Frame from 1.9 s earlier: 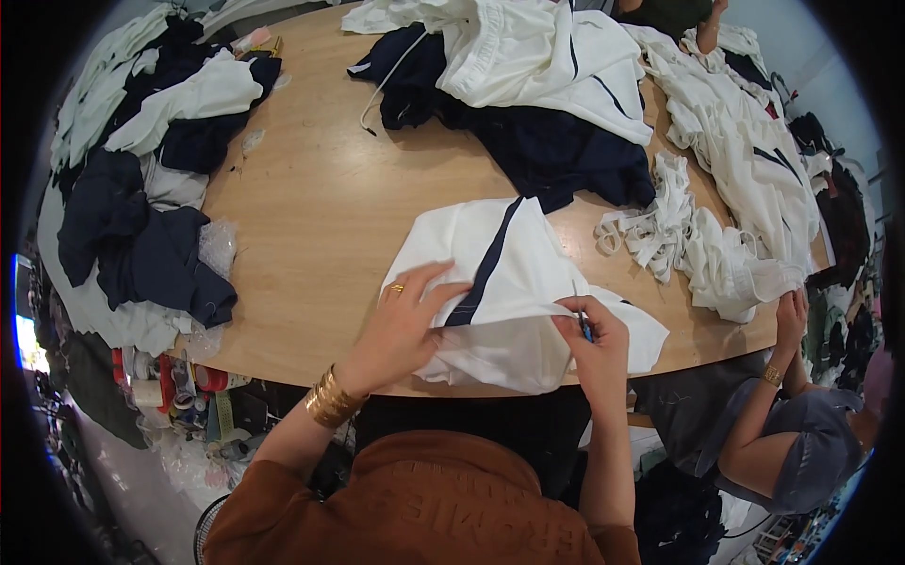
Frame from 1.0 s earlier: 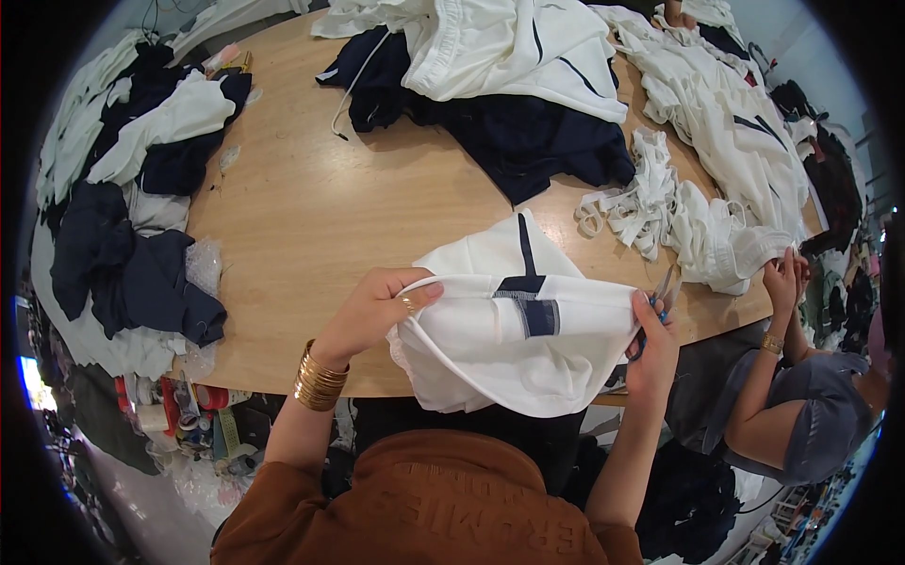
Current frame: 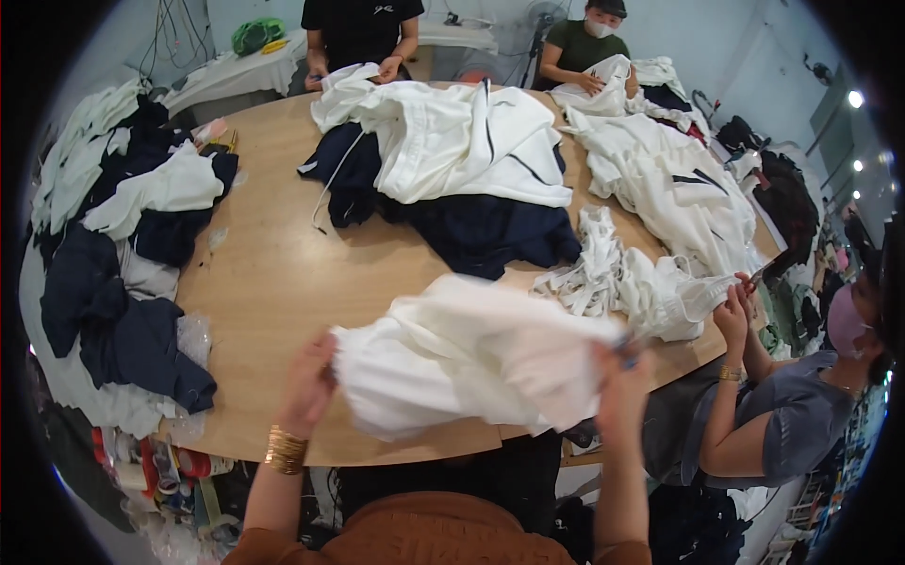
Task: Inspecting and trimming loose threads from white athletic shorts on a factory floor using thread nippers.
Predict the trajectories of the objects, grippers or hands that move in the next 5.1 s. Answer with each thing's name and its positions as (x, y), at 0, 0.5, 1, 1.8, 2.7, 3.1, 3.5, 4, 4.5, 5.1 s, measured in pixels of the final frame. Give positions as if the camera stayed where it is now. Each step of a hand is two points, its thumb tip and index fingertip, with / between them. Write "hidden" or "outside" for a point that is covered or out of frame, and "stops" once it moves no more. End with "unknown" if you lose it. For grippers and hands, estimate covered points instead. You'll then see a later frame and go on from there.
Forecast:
white athletic shorts with navy stripes: (470, 356) (402, 336) (402, 348) (452, 347) (445, 348) (460, 350) (478, 350) (484, 369) (468, 382) (449, 271)
blue-handled thread nippers: (626, 349) (559, 330) (637, 343) (545, 405) (592, 407) (572, 423) (487, 418) (684, 366) (520, 340) (673, 264)
left hand: (330, 342)/(345, 328) (257, 275)/(251, 248) (256, 293)/(255, 262) (324, 349)/(321, 336) (341, 373)/(341, 363) (375, 402)/(374, 378) (442, 440)/(446, 398) (382, 345)/(388, 323) (417, 314)/(432, 296) (292, 231)/(310, 189)
right hand: (597, 343)/(605, 341) (533, 336)/(540, 318) (610, 351)/(615, 340) (524, 405)/(522, 385) (580, 406)/(584, 410) (556, 411)/(550, 406) (461, 413)/(474, 377) (639, 348)/(628, 355) (504, 344)/(502, 307) (648, 271)/(652, 237)

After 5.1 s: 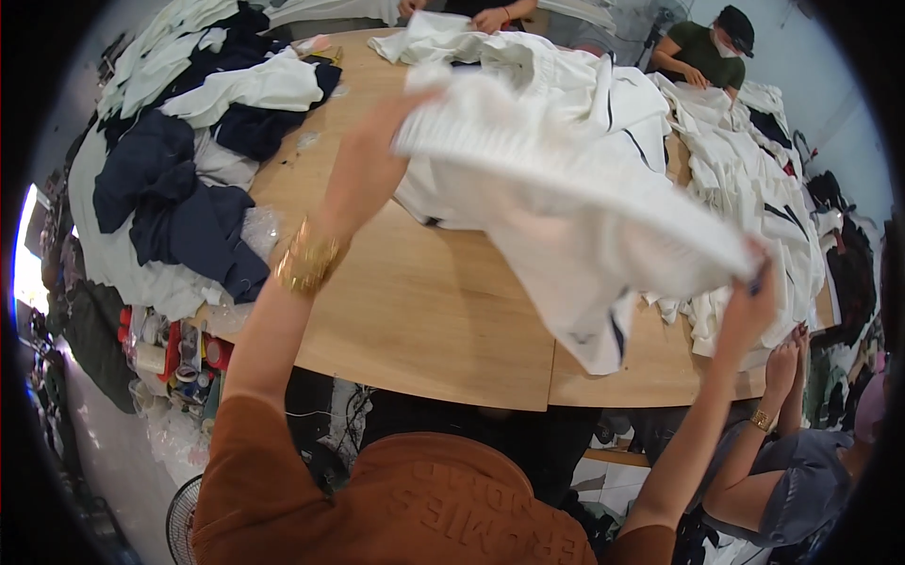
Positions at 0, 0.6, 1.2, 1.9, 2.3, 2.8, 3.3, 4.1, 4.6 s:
white athletic shorts with navy stripes: (559, 212) (487, 265) (491, 261) (493, 267) (493, 273) (498, 272) (504, 271) stops
blue-handled thread nippers: (755, 275) (592, 372) (592, 372) (630, 344) (612, 363) (603, 401) (608, 399) (594, 378) (574, 395)
left hand: (401, 136)/(431, 98) (373, 297)/(382, 254) (397, 294)/(403, 257) (415, 257)/(414, 271) (492, 337)/(492, 347) (499, 314)/(523, 327) (507, 331)/(529, 335) (523, 350)/(530, 340) (520, 347)/(527, 341)
right hand: (731, 275)/(743, 242) (590, 372)/(594, 342) (592, 370)/(599, 340) (608, 339)/(607, 346) (594, 361)/(596, 334) (597, 402)/(595, 369) (587, 399)/(596, 366) (568, 360)/(565, 362) (545, 371)/(561, 350)

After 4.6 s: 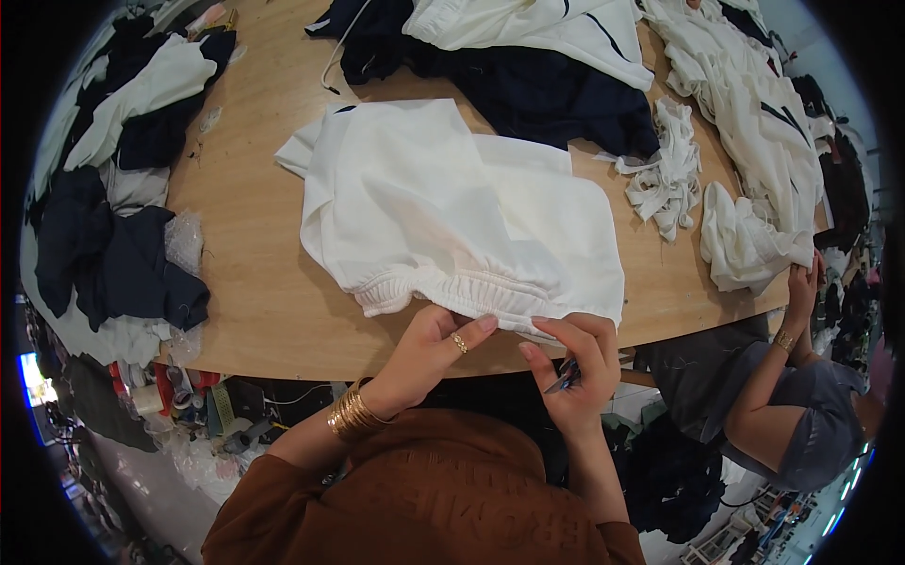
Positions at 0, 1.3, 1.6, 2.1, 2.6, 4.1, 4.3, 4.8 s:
white athletic shorts with navy stripes: (455, 223) (460, 236) (460, 237) (461, 243) (484, 254) (543, 288) (541, 285) (500, 251)
blue-handled thread nippers: (567, 374) (623, 311) (625, 311) (609, 313) (609, 323) (521, 291) (527, 284) (610, 356)
left hand: (490, 319)/(499, 304) (500, 276)/(497, 296) (494, 275)/(493, 298) (514, 325)/(514, 319) (526, 323)/(530, 314) (471, 265)/(465, 255) (462, 263)/(460, 248) (517, 327)/(506, 308)
right hand: (527, 344)/(544, 321) (588, 298)/(597, 297) (591, 297)/(597, 299) (578, 288)/(578, 296) (598, 312)/(606, 304) (506, 309)/(531, 304) (516, 297)/(538, 298) (582, 351)/(598, 334)

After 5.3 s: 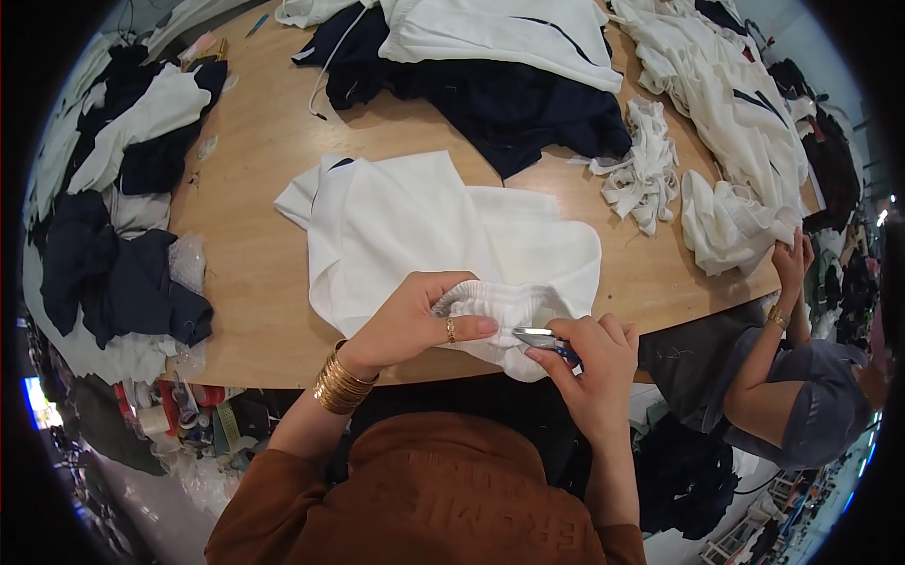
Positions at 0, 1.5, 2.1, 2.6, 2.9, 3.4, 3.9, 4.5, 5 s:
blue-handled thread nippers: (546, 342) (535, 349) (547, 355) (539, 354) (540, 353) (536, 352) (537, 354) (585, 334) (550, 355)
right hand: (533, 350)/(553, 334) (517, 357)/(541, 343) (522, 365)/(544, 349) (525, 367)/(549, 348) (525, 364)/(547, 345) (523, 364)/(546, 342) (529, 363)/(550, 347) (557, 343)/(581, 332) (536, 364)/(561, 348)

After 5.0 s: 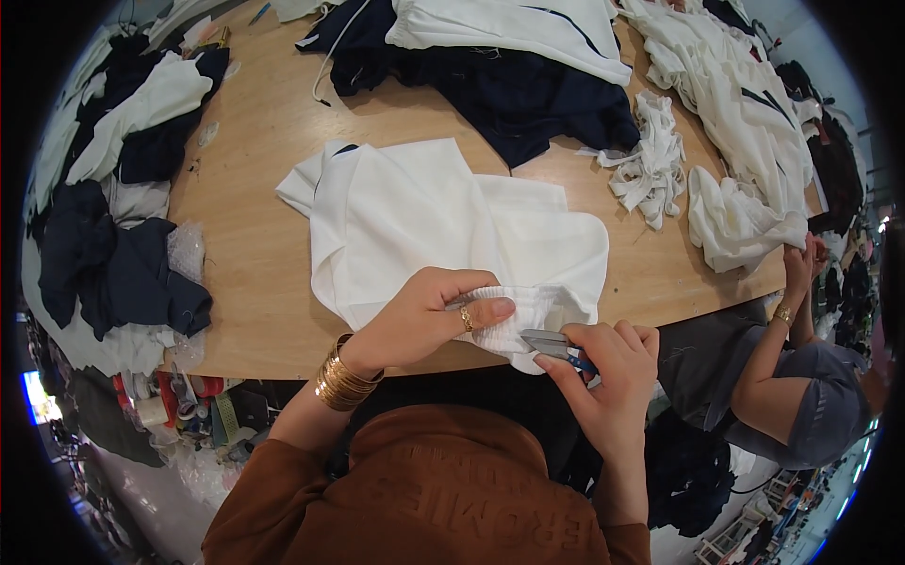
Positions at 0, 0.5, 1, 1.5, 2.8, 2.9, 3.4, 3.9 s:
white athletic shorts with navy stripes: (450, 243) (449, 243) (449, 243) (449, 243) (456, 248) (458, 247) (452, 245) (464, 256)
blue-handled thread nippers: (560, 347) (551, 349) (568, 342) (551, 342) (564, 338) (567, 341) (588, 334) (712, 265)
left hand: (511, 304)/(500, 318) (519, 309)/(502, 316) (501, 294)/(493, 313) (509, 304)/(498, 319) (507, 316)/(517, 317) (508, 316)/(517, 317) (505, 309)/(515, 309) (306, 251)/(333, 233)
right hand: (545, 356)/(571, 340) (538, 356)/(563, 339) (552, 350)/(576, 336) (536, 351)/(561, 334) (548, 349)/(570, 333) (551, 348)/(574, 333) (541, 345)/(560, 316) (678, 255)/(677, 262)

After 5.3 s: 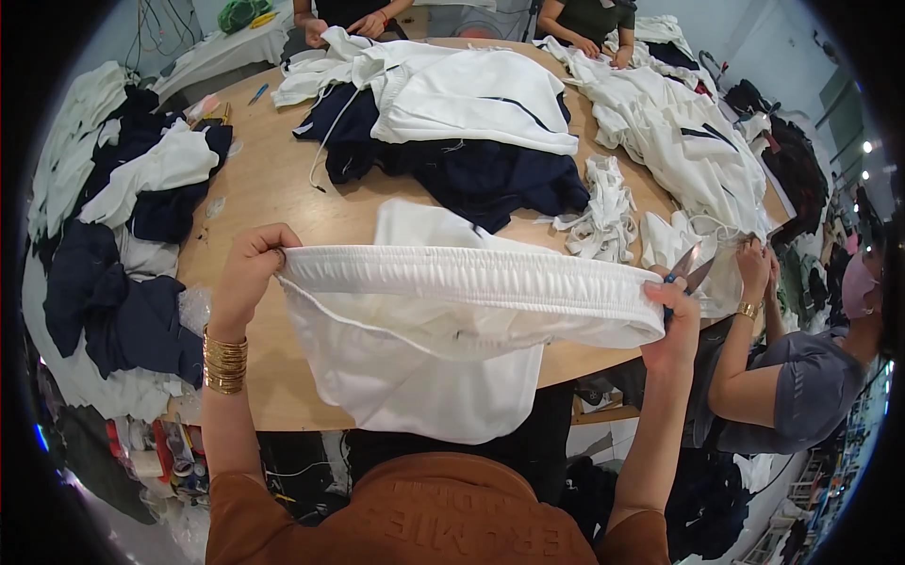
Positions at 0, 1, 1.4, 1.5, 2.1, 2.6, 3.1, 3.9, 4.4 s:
white athletic shorts with navy stripes: (452, 314) (450, 335) (469, 331) (464, 327) (474, 321) (474, 323) (477, 323) (458, 316) (461, 318)
blue-handled thread nippers: (682, 280) (693, 292) (612, 311) (586, 334) (526, 367) (527, 371) (531, 369) (687, 267) (685, 275)
left hand: (279, 261)/(297, 259) (337, 282)/(362, 282) (458, 347)/(465, 347) (464, 348)/(470, 349) (481, 349)/(491, 351) (483, 352)/(494, 353) (482, 353)/(492, 356) (293, 266)/(317, 256) (304, 279)/(328, 272)
right hand: (658, 282)/(657, 275) (665, 298)/(670, 296) (589, 312)/(604, 299) (565, 330)/(583, 311) (516, 375)/(531, 357) (514, 377)/(530, 361) (519, 373)/(534, 355) (662, 263)/(665, 269) (662, 273)/(663, 271)

